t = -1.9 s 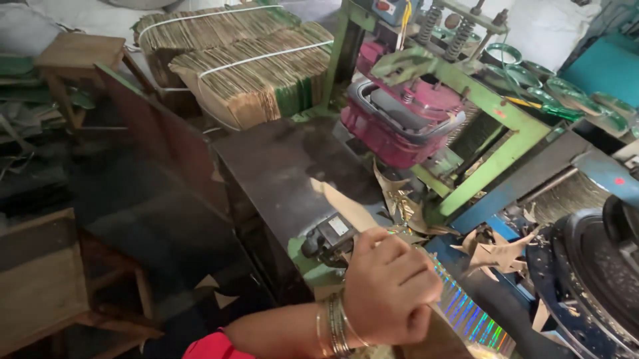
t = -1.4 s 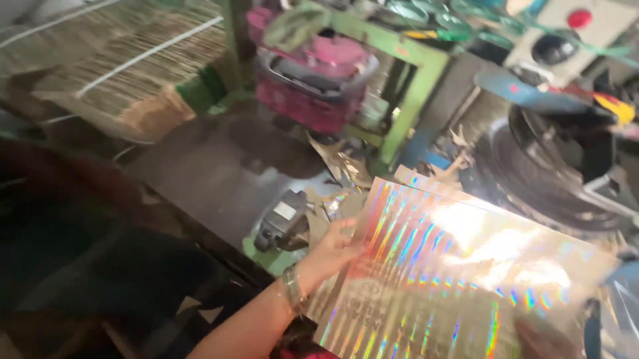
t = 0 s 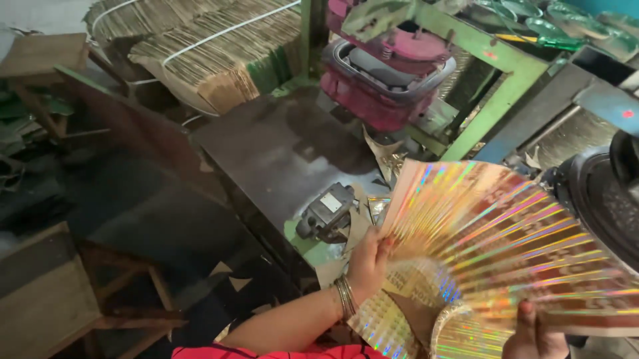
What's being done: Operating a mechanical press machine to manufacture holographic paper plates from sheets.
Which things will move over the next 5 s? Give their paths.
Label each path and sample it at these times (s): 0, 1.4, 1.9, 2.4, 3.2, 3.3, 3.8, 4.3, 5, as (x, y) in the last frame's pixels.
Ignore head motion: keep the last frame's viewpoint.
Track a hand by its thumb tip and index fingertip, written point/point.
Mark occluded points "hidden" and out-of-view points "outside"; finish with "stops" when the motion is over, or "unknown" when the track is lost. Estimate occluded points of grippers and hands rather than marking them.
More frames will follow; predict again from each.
holographic paper sheets: (499, 239) (501, 282) (521, 289) (540, 334) outside outside outside outside hidden
round holographic paper plates: (474, 339) (474, 339) (474, 339) (474, 339) (474, 339) (474, 339) (474, 339) outside outside
left hand: (389, 239)/(386, 235) (395, 275)/(388, 266) (391, 281)/(394, 275) (418, 284)/(422, 276) (552, 177)/(543, 173) (552, 175)/(544, 172) (555, 164)/(534, 158) (486, 303)/(477, 293) outside

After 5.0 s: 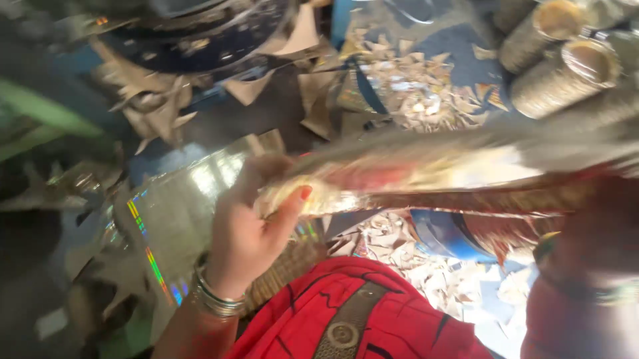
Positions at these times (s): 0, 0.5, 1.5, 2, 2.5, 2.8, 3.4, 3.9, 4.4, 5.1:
round holographic paper plates: (449, 179) outside outside outside outside outside outside hidden hidden hidden
curved paper offcuts: hidden (310, 203) (310, 203) (310, 203) (310, 203) (310, 203) (310, 203) (310, 203) (346, 227) hidden
left hand: (309, 197)/(299, 178) (401, 242)/(410, 227) (308, 215)/(312, 199) (284, 204)/(284, 190) (250, 175)/(248, 167) (217, 190)/(216, 185) (210, 161)/(205, 162) (208, 175)/(193, 163) (200, 177)/(187, 163) (188, 190)/(175, 169)
right hand: (553, 157)/(559, 145) outside outside outside outside (625, 223)/outside outside (339, 208)/(330, 189) (348, 249)/(356, 245) (243, 183)/(241, 157)

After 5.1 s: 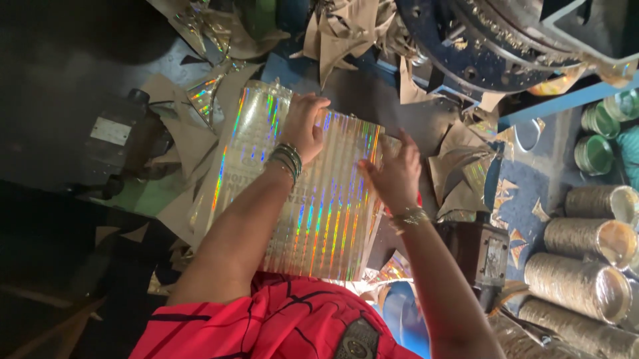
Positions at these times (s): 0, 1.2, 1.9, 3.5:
holographic paper sheets: (295, 189) (299, 181) (295, 183) (318, 151)
left hand: (313, 125)/(326, 102) (310, 121)/(316, 118) (305, 121)/(313, 112) (316, 130)/(324, 115)
right hand: (363, 162)/(380, 142) (373, 150)/(379, 130) (375, 147)/(378, 128) (534, 286)/(543, 279)

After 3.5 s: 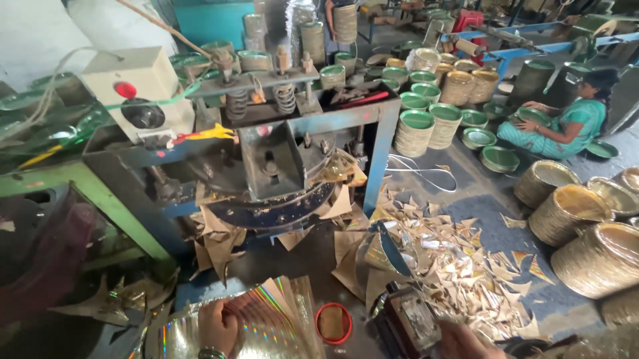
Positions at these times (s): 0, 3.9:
holographic paper sheets: (245, 329) (285, 339)
right hand: (435, 318)/(433, 307) (349, 340)/(347, 323)

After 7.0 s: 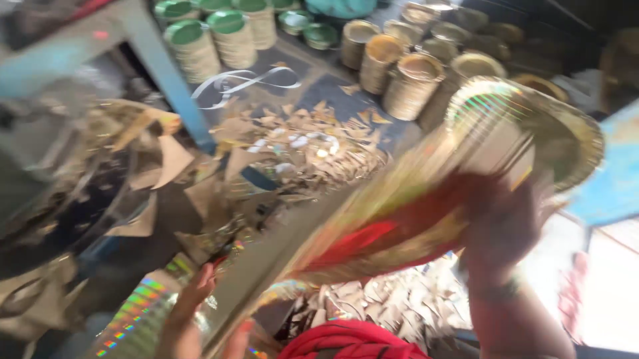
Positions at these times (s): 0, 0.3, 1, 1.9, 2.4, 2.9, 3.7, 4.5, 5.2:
round holographic paper plates: (369, 234) (546, 101) hidden hidden hidden hidden hidden hidden (479, 129)
holographic paper sheets: (145, 324) (145, 324) (145, 324) outside outside outside outside outside (140, 342)
metal press control lever: (333, 212) (333, 212) (333, 212) (333, 212) (333, 212) (333, 212) (333, 212) (332, 213) (342, 231)
left hand: (245, 320)/(215, 289) (191, 300)/(178, 286) (108, 341)/(82, 338) outside outside outside outside (99, 353)/(93, 348) (111, 349)/(98, 344)
right hand: (479, 189)/(488, 167) (601, 154)/(604, 145) (247, 307)/(229, 279) (138, 324)/(129, 315) (140, 324)/(132, 323) (135, 320)/(125, 317) (143, 309)/(126, 306) (325, 224)/(314, 218) (350, 242)/(339, 236)

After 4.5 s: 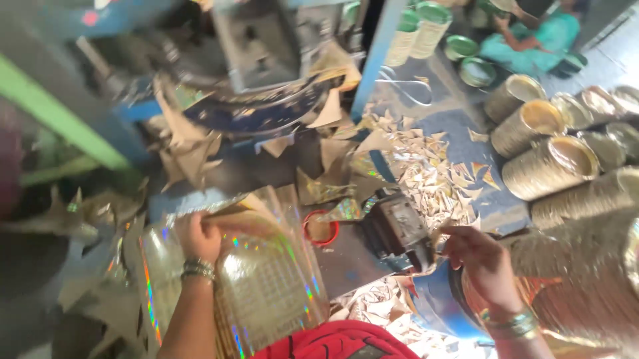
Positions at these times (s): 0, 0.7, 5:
holographic paper sheets: (235, 284) (232, 242) (278, 262)
metal press control lever: (439, 237) (442, 258) hidden
left hand: (208, 222)/(208, 215) (212, 224)/(208, 215) (141, 332)/(131, 301)
right hand: (454, 244)/(445, 232) (461, 274)/(456, 262) (373, 262)/(373, 260)

